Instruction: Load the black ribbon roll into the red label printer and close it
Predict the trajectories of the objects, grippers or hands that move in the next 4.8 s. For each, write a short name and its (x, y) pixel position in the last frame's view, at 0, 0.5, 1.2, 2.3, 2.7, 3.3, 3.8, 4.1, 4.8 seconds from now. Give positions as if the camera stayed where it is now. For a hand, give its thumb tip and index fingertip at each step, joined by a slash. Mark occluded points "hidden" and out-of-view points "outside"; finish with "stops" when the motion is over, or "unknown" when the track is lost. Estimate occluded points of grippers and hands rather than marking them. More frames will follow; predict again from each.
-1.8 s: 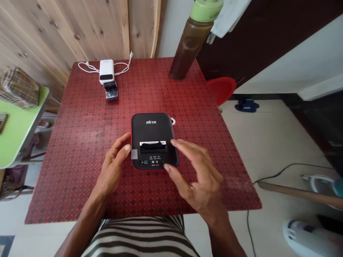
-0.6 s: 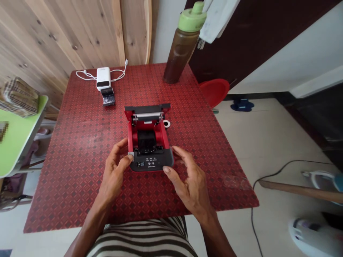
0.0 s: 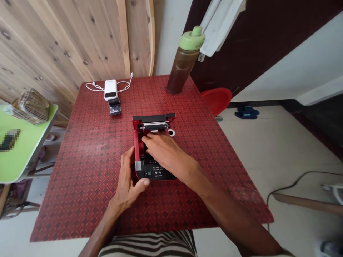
black ribbon roll with white ends: (147, 145) (152, 149) (182, 168) (181, 165) stops
black ribbon roll with white ends: (171, 133) (171, 133) (171, 133) (198, 130) (162, 145) (151, 145) (149, 146) (151, 146) (154, 154)
left hand: (147, 178)/(136, 147) (147, 178)/(136, 146) (146, 175)/(136, 146) (147, 177)/(135, 146) (149, 177)/(137, 146) (149, 177)/(136, 145) (149, 177)/(136, 146) (146, 178)/(136, 147) (141, 127)/(139, 122)
right hand: (148, 143)/(141, 146) (151, 147)/(148, 151) (178, 169)/(177, 163) (189, 136)/(191, 131) (164, 154)/(159, 144) (155, 144)/(150, 143) (156, 150)/(145, 152) (152, 151)/(152, 162) (162, 164)/(152, 164)

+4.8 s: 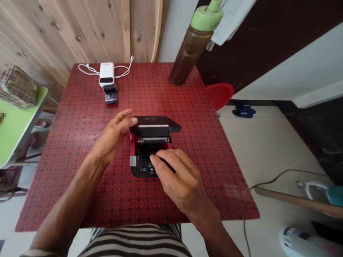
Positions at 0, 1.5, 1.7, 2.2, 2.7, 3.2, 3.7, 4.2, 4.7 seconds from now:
black ribbon roll with white ends: (151, 149) hidden hidden (152, 148) (150, 142) (146, 138) (181, 138) (174, 132) (174, 132)
left hand: (138, 118)/(136, 113) (134, 156)/(134, 139) (135, 155)/(134, 139) (136, 154)/(133, 139) (133, 157)/(133, 140) (153, 177)/(132, 136) stops
right hand: (158, 160)/(147, 160) (176, 170)/(171, 163) (175, 171)/(171, 165) (173, 170)/(184, 154) (159, 141)/(147, 141) (150, 137)/(142, 136) (175, 139)/(177, 133) (167, 131)/(175, 130) (185, 151)/(186, 145)

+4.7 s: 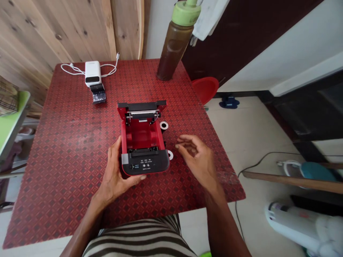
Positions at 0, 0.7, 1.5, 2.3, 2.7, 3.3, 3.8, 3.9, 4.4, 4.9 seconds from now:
black ribbon roll with white ends: (170, 156) (176, 161) (152, 206) (137, 138) (137, 138) (137, 136) (141, 147) (141, 149) hidden hidden
left hand: (144, 173)/(122, 135) (144, 172)/(122, 135) (144, 171)/(122, 137) (147, 174)/(123, 136) (147, 174)/(122, 137) (119, 156)/(117, 132) (125, 121)/(120, 117) (125, 126)/(119, 117) (131, 144)/(129, 128) (121, 150)/(124, 136)
right hand: (175, 144)/(176, 139) (168, 161)/(169, 152) (162, 201)/(152, 189) (146, 137)/(138, 139) (143, 134)/(139, 140) (141, 146)/(137, 156) (149, 158)/(142, 165) (149, 159)/(142, 165) (148, 156)/(145, 159) (161, 164)/(167, 147)

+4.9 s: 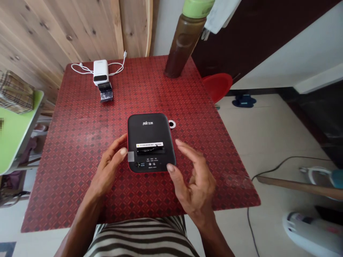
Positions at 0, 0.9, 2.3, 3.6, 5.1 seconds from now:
black ribbon roll with white ends: hidden hidden (144, 136) (175, 157) hidden
black ribbon roll with white ends: (171, 125) (171, 125) (171, 125) (171, 125) (176, 147)
left hand: (127, 148)/(130, 134) (132, 153)/(131, 137) (148, 176)/(130, 138) (148, 172)/(130, 137) (147, 173)/(129, 138)
right hand: (167, 164)/(174, 146) (165, 168)/(172, 150) (150, 134)/(139, 133) (174, 160)/(168, 146) (174, 156)/(172, 143)

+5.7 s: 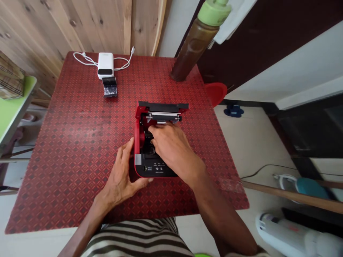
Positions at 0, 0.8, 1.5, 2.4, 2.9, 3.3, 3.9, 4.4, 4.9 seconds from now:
black ribbon roll with white ends: (151, 136) (154, 137) (156, 142) hidden hidden hidden hidden (155, 140) (153, 138)
left hand: (150, 174)/(135, 137) (149, 174)/(135, 138) (132, 96)/(135, 103) (146, 145)/(143, 124) (138, 149)/(137, 133) (140, 155)/(137, 134) (142, 153)/(139, 134) (140, 154)/(138, 137) (149, 173)/(135, 136)
right hand: (155, 135)/(149, 139) (157, 148)/(150, 160) (168, 156)/(156, 158) (163, 159)/(160, 148) (178, 161)/(182, 147) (176, 163)/(183, 147) (169, 169)/(180, 148) (169, 169)/(182, 144) (162, 137)/(150, 136)

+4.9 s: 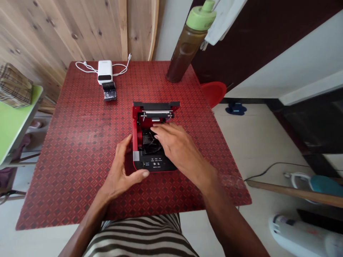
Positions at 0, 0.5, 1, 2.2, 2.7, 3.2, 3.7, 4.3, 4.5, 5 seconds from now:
black ribbon roll with white ends: (179, 155) (179, 155) (179, 155) (179, 155) (179, 155) (179, 154) (202, 159) (147, 135) stops
black ribbon roll with white ends: (150, 136) (147, 134) (147, 131) (178, 130) stops
right hand: (158, 134)/(147, 134) (151, 133)/(142, 133) (150, 130)/(142, 126) (171, 131)/(176, 128) (179, 140)/(180, 129) (174, 157)/(175, 152) (198, 168)/(192, 155) (158, 138)/(147, 140) (160, 140)/(148, 143) (156, 134)/(148, 140)

